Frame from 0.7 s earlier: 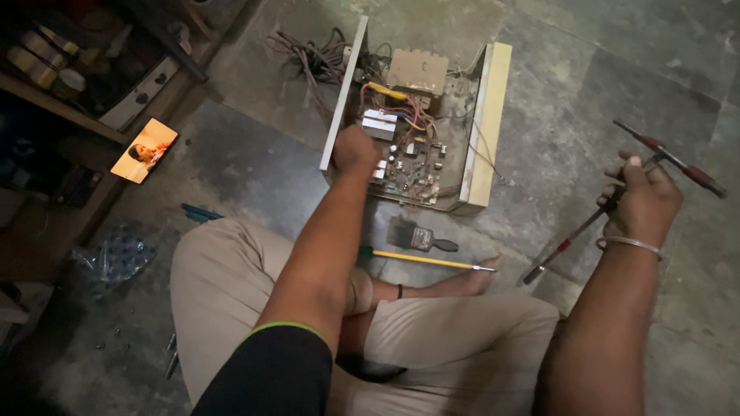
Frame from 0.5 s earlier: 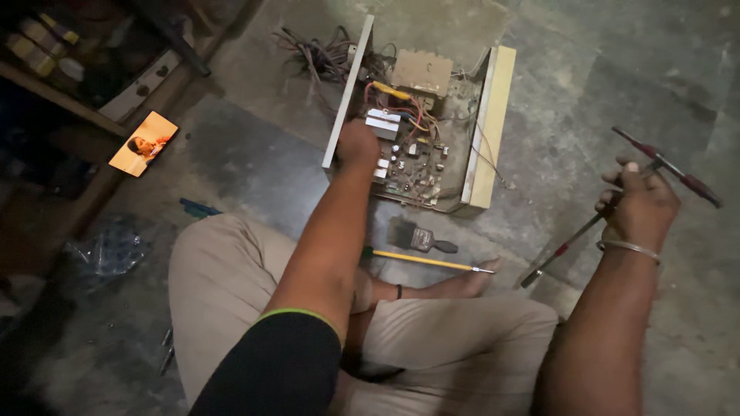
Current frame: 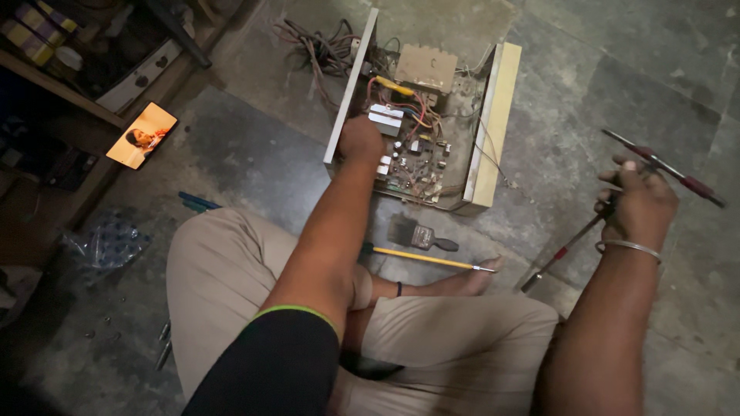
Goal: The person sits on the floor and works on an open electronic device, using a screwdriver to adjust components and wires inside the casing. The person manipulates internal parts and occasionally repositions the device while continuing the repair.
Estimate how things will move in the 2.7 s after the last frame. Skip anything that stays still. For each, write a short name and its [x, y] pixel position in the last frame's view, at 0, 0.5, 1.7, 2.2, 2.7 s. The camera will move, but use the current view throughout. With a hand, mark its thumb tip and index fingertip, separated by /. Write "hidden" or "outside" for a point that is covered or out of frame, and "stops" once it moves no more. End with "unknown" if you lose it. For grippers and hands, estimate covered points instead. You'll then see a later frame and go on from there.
T-handle socket wrench with red grips: [606, 210] [599, 210] [591, 215] [587, 211] [568, 222]
left hand: [368, 131]/[367, 130] [368, 130]/[365, 130] [374, 137]/[367, 135] [374, 131]/[369, 131] [386, 139]/[380, 134]
right hand: [626, 163]/[616, 162] [618, 161]/[606, 158] [607, 164]/[592, 162] [598, 162]/[584, 158] [560, 174]/[556, 175]

